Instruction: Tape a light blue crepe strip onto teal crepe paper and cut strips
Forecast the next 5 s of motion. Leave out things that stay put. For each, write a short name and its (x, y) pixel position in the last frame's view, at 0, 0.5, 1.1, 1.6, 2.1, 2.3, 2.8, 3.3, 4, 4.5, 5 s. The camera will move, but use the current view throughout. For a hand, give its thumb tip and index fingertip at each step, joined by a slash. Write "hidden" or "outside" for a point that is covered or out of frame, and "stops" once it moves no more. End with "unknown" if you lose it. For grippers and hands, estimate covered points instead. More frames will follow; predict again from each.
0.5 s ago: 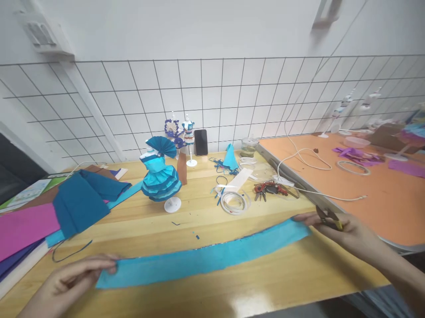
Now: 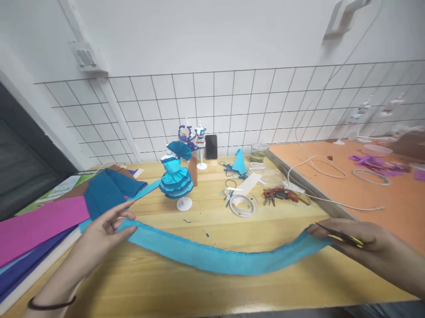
light blue crepe strip with teal edge: (226, 261) (211, 306) (239, 263) (245, 257) (242, 259) (242, 259) (243, 248) (245, 258) (251, 257) (262, 270) (257, 258)
yellow and black thread snips: (342, 236) (304, 223) (247, 203) (257, 205) (258, 203) (259, 203) (281, 201) (290, 199) (293, 200) (303, 230) (307, 240)
left hand: (140, 221)/(135, 200) (201, 208)/(184, 173) (243, 208)/(231, 169) (252, 210)/(238, 168) (255, 215)/(240, 169) (256, 214)/(240, 169) (254, 210)/(227, 170) (256, 221)/(227, 179) (265, 222)/(251, 200) (247, 214)/(257, 210) (254, 213)/(258, 220)

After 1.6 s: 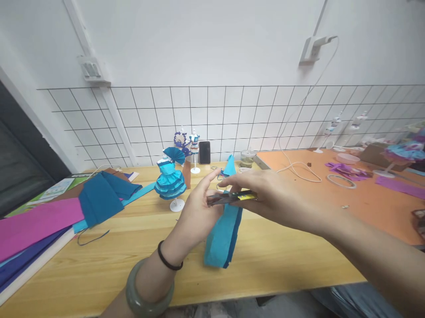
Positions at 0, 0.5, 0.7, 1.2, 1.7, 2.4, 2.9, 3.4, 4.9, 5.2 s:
light blue crepe strip with teal edge: (222, 238) (219, 239) (219, 240) (220, 230) (221, 238) (226, 238) (232, 246) (230, 237) (230, 247) (229, 247)
yellow and black thread snips: (232, 198) (233, 196) (234, 197) (248, 193) (255, 193) (258, 193) (263, 215) (265, 221) (253, 202) (252, 199)
left hand: (229, 203)/(221, 170) (230, 205)/(222, 170) (232, 205)/(222, 171) (229, 202)/(212, 171) (230, 210)/(212, 179) (237, 211)/(231, 195) (224, 204)/(233, 203) (230, 204)/(234, 210) (240, 208)/(242, 201) (236, 208)/(241, 202)
right hand: (234, 200)/(221, 187) (235, 199)/(221, 187) (235, 199)/(220, 187) (238, 201)/(227, 180) (237, 204)/(237, 193) (240, 199)/(237, 196) (251, 210)/(241, 213) (251, 217)/(243, 220) (240, 204)/(239, 193) (238, 204)/(236, 195)

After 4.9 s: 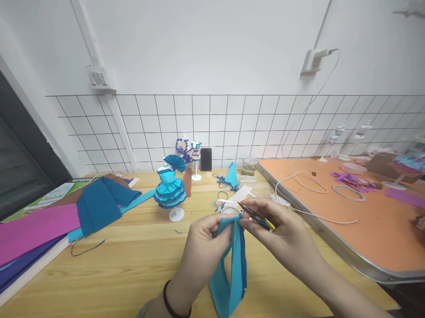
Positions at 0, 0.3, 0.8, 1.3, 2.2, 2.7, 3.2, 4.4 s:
light blue crepe strip with teal edge: (232, 269) (231, 269) (230, 270) (237, 238) (232, 238) (236, 228) (237, 226) (213, 237)
yellow and black thread snips: (258, 217) (256, 215) (258, 207) (275, 173) (266, 181) (274, 178) (281, 186) (264, 235)
left hand: (243, 224)/(245, 216) (239, 224)/(244, 217) (247, 230)/(245, 218) (247, 281)/(248, 272) (230, 296)/(236, 292) (231, 284)/(231, 266) (225, 263)/(222, 277) (179, 240)/(175, 244)
right hand: (244, 219)/(242, 207) (241, 219)/(238, 209) (242, 214)/(241, 217) (254, 182)/(257, 182) (250, 188)/(254, 190) (259, 183)/(269, 189) (266, 191)/(278, 198) (253, 241)/(251, 235)

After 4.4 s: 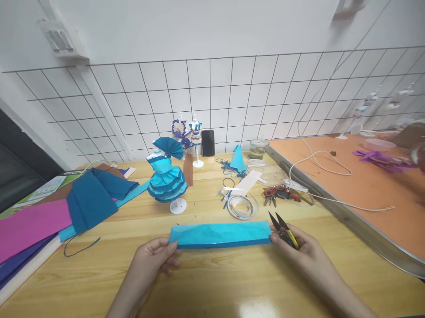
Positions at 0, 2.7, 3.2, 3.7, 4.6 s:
light blue crepe strip with teal edge: (221, 235) (235, 269) (216, 268) (196, 262) (190, 250)
yellow and black thread snips: (284, 231) hidden hidden (265, 261) (217, 242)
left hand: (180, 241)/(177, 244) (224, 255)/(229, 250) (197, 242)/(200, 235) (183, 236)/(190, 231) (173, 227)/(177, 227)

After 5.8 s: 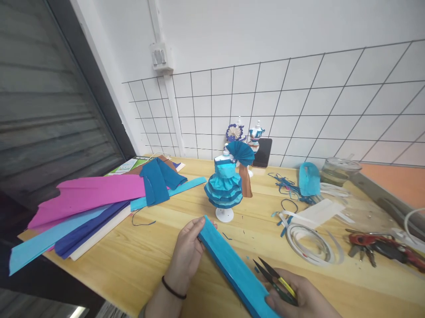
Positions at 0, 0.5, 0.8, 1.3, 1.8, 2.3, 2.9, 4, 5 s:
light blue crepe strip with teal edge: (234, 269) (234, 273) (233, 273) (226, 255) (221, 243) (218, 235) (220, 237) (225, 240) (219, 242)
yellow and black thread snips: (276, 281) (275, 282) (274, 281) (254, 249) (255, 244) (263, 248) (261, 247) (265, 248) (262, 255)
left hand: (207, 218)/(211, 220) (205, 219)/(205, 220) (203, 218)/(199, 214) (222, 236)/(229, 240) (231, 247)/(227, 236) (238, 250)/(229, 236) (237, 246)/(225, 225) (241, 251)/(238, 249) (190, 217)/(189, 218)
right hand: (266, 298)/(258, 291) (268, 301)/(260, 294) (265, 301)/(262, 295) (245, 266)/(241, 262) (245, 254)/(244, 260) (254, 259)/(256, 265) (251, 264)/(246, 243) (251, 256)/(249, 237) (250, 265)/(243, 247)

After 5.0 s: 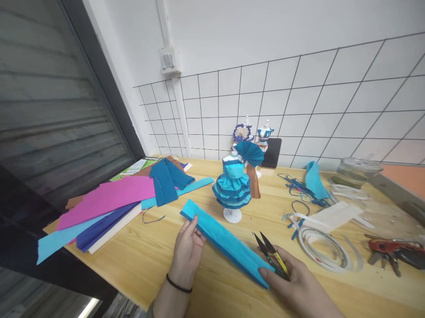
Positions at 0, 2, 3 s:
light blue crepe strip with teal edge: (227, 242) (279, 263) (293, 251)
yellow and black thread snips: (272, 256) (336, 219) (326, 220)
right hand: (260, 266)/(252, 248) (311, 218)/(313, 216) (304, 219)/(300, 214)

